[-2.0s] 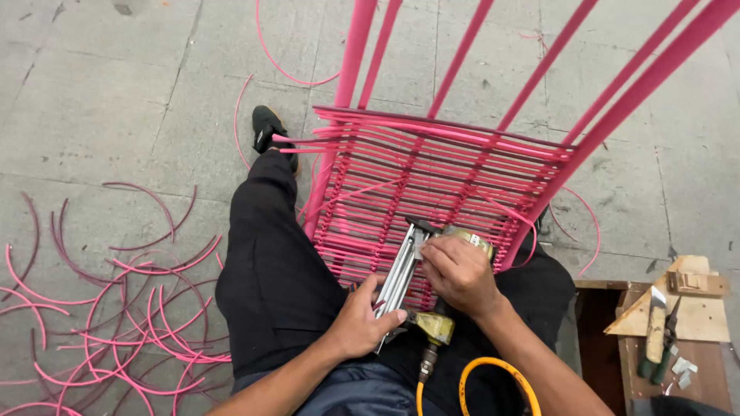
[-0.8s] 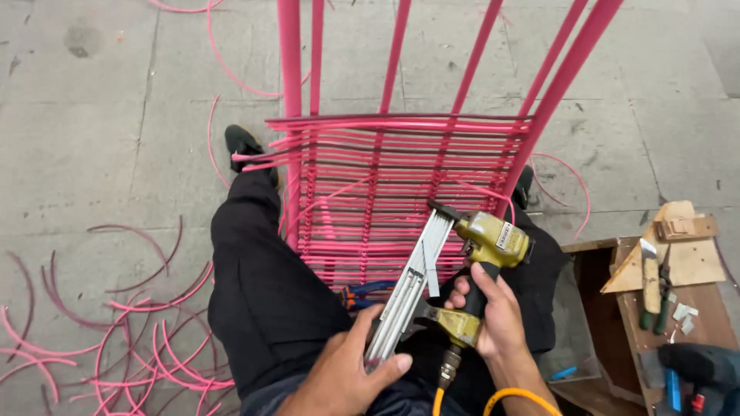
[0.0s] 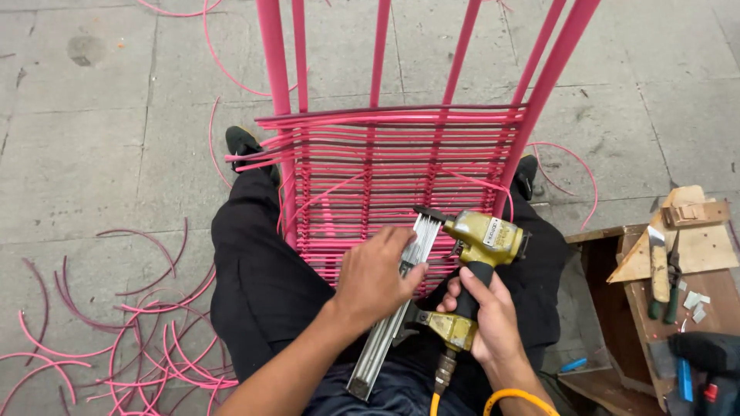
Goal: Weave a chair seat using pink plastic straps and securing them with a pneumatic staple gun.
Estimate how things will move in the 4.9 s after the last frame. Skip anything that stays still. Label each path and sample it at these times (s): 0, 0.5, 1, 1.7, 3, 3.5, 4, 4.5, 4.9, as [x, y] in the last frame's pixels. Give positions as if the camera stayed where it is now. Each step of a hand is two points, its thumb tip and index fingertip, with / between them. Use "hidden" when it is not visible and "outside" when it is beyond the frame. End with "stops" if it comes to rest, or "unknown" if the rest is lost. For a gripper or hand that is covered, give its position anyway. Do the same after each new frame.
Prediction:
yellow pneumatic staple gun: [462, 273] [466, 270] [467, 263] [465, 270] [465, 266] [466, 270] [463, 269] [485, 264] [475, 270]
left hand: [425, 269]/[412, 235] [419, 284]/[394, 249] [431, 275]/[413, 246] [425, 256]/[409, 242] [419, 234]/[410, 233] [421, 235]/[399, 222] [423, 226]/[403, 226] [320, 267]/[322, 283] [329, 268]/[337, 277]
right hand: [466, 271]/[462, 269] [474, 268]/[470, 261] [472, 264]/[471, 258] [461, 274]/[460, 265] [457, 273]/[459, 268] [460, 274]/[461, 267] [462, 272]/[459, 266] [494, 262]/[489, 253] [479, 270]/[475, 260]

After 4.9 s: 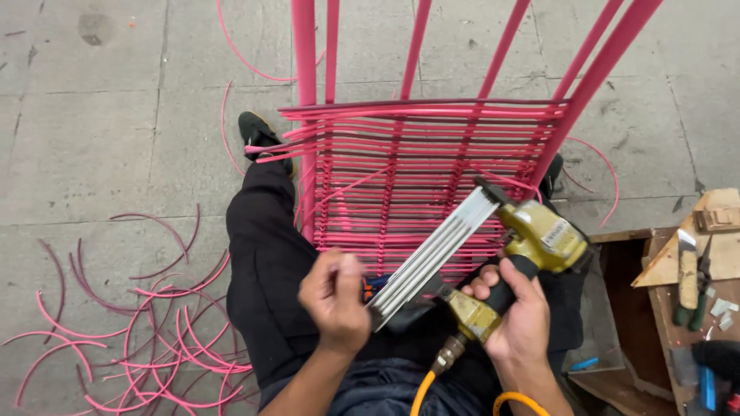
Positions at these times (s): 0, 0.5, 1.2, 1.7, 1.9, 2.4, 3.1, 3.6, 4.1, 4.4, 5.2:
yellow pneumatic staple gun: [503, 263] [522, 250] [536, 262] [464, 303] [461, 303] [461, 307] [447, 294] [447, 204] [433, 195] stops
left hand: [354, 259]/[362, 268] [337, 234]/[362, 232] [374, 187]/[383, 175] [397, 117]/[398, 107] [393, 112]/[394, 102] [384, 109]/[390, 98] [382, 126]/[382, 120] [379, 129]/[376, 125] stops
right hand: [508, 264]/[503, 254] [528, 254]/[524, 253] [512, 295]/[523, 296] [458, 344]/[447, 286] [457, 348]/[445, 292] [454, 350]/[443, 293] [452, 331]/[457, 263] [406, 232]/[413, 238] [394, 224]/[397, 233] [393, 224]/[396, 235] [391, 225]/[396, 222]

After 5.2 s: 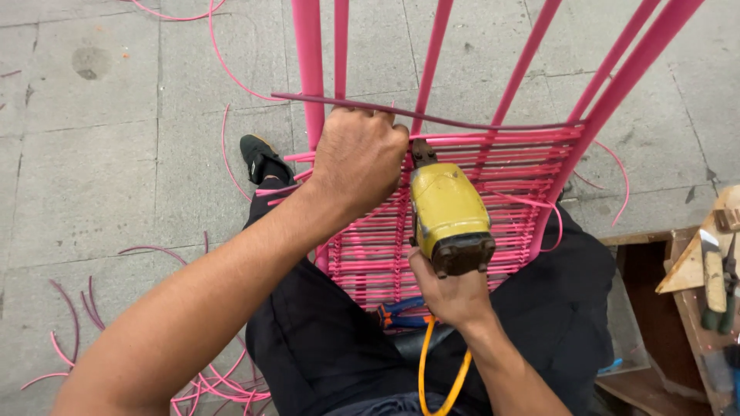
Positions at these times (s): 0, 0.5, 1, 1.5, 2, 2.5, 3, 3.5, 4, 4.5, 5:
yellow pneumatic staple gun: [447, 217] [442, 260] [481, 330] [464, 332] [464, 332] [464, 332] [464, 332] [464, 332] [479, 330] [456, 317] [467, 226]
long maroon plastic strap: [425, 118] [435, 119] [445, 126] [447, 129] [455, 118] [453, 126] [448, 127] [453, 132] [448, 133] [445, 131] [442, 140]
left hand: [389, 154]/[386, 145] [391, 154]/[387, 152] [399, 155]/[388, 140] [400, 154]/[391, 142] [393, 149]/[387, 140] [423, 132]/[423, 117] [414, 135]/[411, 130] [408, 130]/[403, 139] [413, 130]/[401, 137] [411, 138]/[404, 139] [413, 144]/[403, 143]
right hand: [410, 253]/[415, 249] [459, 305]/[458, 230] [481, 379]/[468, 319] [424, 154]/[427, 140] [450, 145]/[453, 147] [444, 136]/[452, 133] [441, 133]/[459, 145] [437, 153]/[450, 167] [450, 355]/[460, 305] [471, 351]/[472, 293] [425, 256]/[430, 269]

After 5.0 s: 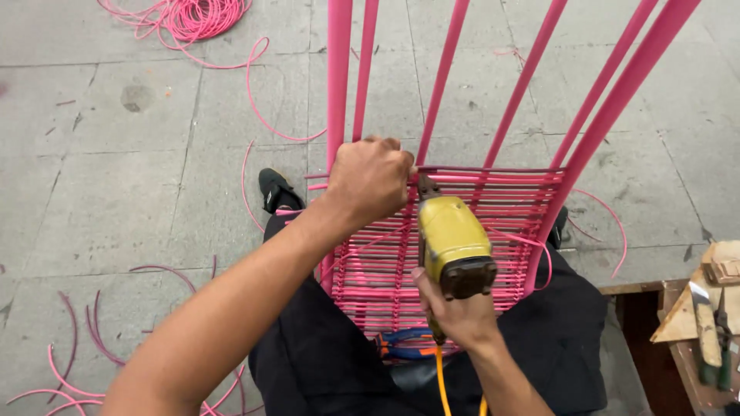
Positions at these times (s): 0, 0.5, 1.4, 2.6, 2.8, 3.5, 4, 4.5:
yellow pneumatic staple gun: [453, 245] [450, 234] [432, 233] [464, 350] stops
blue and orange cutting pliers: [401, 344] [401, 344] [401, 344] [401, 344] [401, 344] [381, 311] [511, 221] [494, 132]
long maroon plastic strap: [434, 169] [434, 166] [442, 165] [442, 168] [437, 162] [439, 168] [446, 171] [425, 182]
short maroon plastic strap: hidden hidden hidden hidden hidden hidden [400, 196] [413, 217]
left hand: [409, 171]/[401, 170] [408, 173]/[400, 170] [410, 172]/[403, 173] [401, 174]/[417, 167] [394, 175]/[419, 159] [408, 165]/[399, 173] [393, 198]/[413, 191] [397, 206]/[403, 189]
right hand: [416, 271]/[420, 284] [413, 260]/[414, 273] [414, 262]/[422, 243] [452, 285]/[455, 259] [427, 256]/[419, 249] [381, 332]/[388, 309] [512, 247]/[508, 215] [499, 175]/[491, 141]

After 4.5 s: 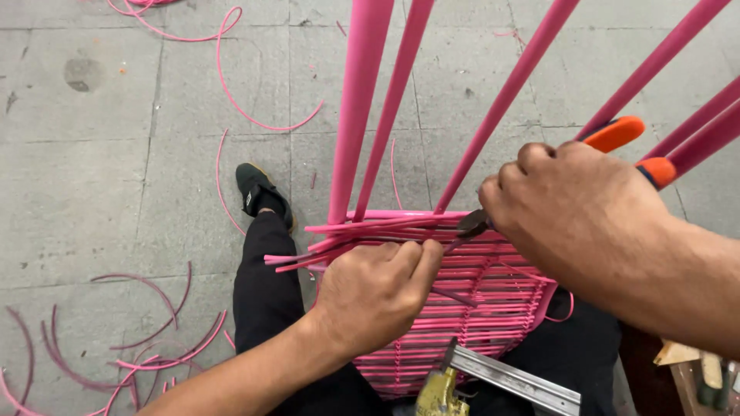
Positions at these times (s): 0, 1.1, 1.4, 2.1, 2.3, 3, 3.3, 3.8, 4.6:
blue and orange cutting pliers: [543, 185] [498, 191] [496, 191] [503, 198] [502, 227] [505, 227] [506, 215] [499, 207] [511, 235]
short maroon plastic strap: [437, 291] [436, 294] [436, 293] [435, 290] [437, 287] [441, 277] [440, 281] stops
left hand: [417, 274]/[424, 251] [418, 268]/[427, 242] [419, 266]/[428, 240] [414, 264]/[420, 243] [413, 262]/[418, 241] [418, 256]/[426, 229] stops
right hand: [545, 238]/[535, 191] [519, 196]/[507, 192] [507, 201]/[504, 193] [509, 204]/[520, 184] [528, 238]/[534, 215] [505, 263]/[537, 226] [530, 226]/[521, 201] [530, 226]/[543, 218] [538, 247]/[538, 233]

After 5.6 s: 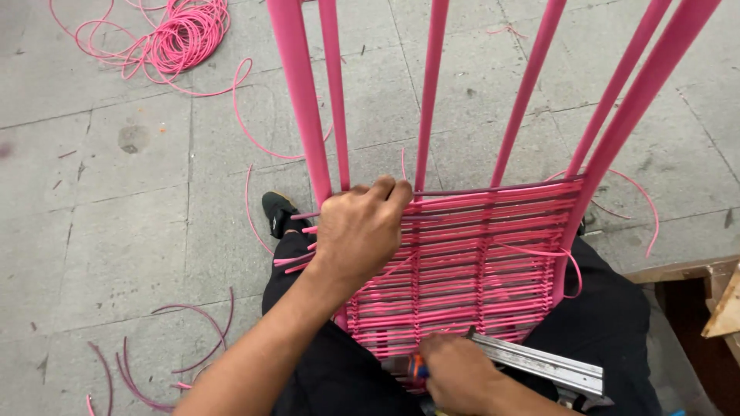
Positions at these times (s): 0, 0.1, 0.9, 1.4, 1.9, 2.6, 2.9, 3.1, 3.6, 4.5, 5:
blue and orange cutting pliers: [416, 367] [435, 339] [437, 187] [431, 184] [455, 286] [474, 289] [488, 222] [463, 197] [458, 192] [437, 355] [422, 373]
long maroon plastic strap: [439, 193] [438, 196] [421, 192] [420, 191] [444, 196] stops
short maroon plastic strap: hidden hidden hidden hidden [393, 215] [383, 205] [383, 204] [382, 206] [379, 207] [374, 213] [363, 263]
left hand: [391, 213]/[401, 193] [390, 211]/[401, 193] [390, 202]/[402, 187] [389, 203]/[401, 190] [397, 218]/[415, 202] [391, 211]/[406, 199] [385, 209]/[402, 198] [374, 215]/[402, 196] [374, 218]/[399, 199] [365, 208]/[385, 187] [383, 258]/[381, 243]
right hand: [435, 379]/[428, 357] [437, 346]/[430, 329] [439, 199]/[447, 176] [445, 191]/[450, 174] [437, 275]/[434, 276] [466, 287]/[447, 291] [495, 247]/[493, 238] [484, 224]/[494, 211] [478, 216]/[476, 201] [457, 382]/[463, 345] [425, 310]/[417, 302]

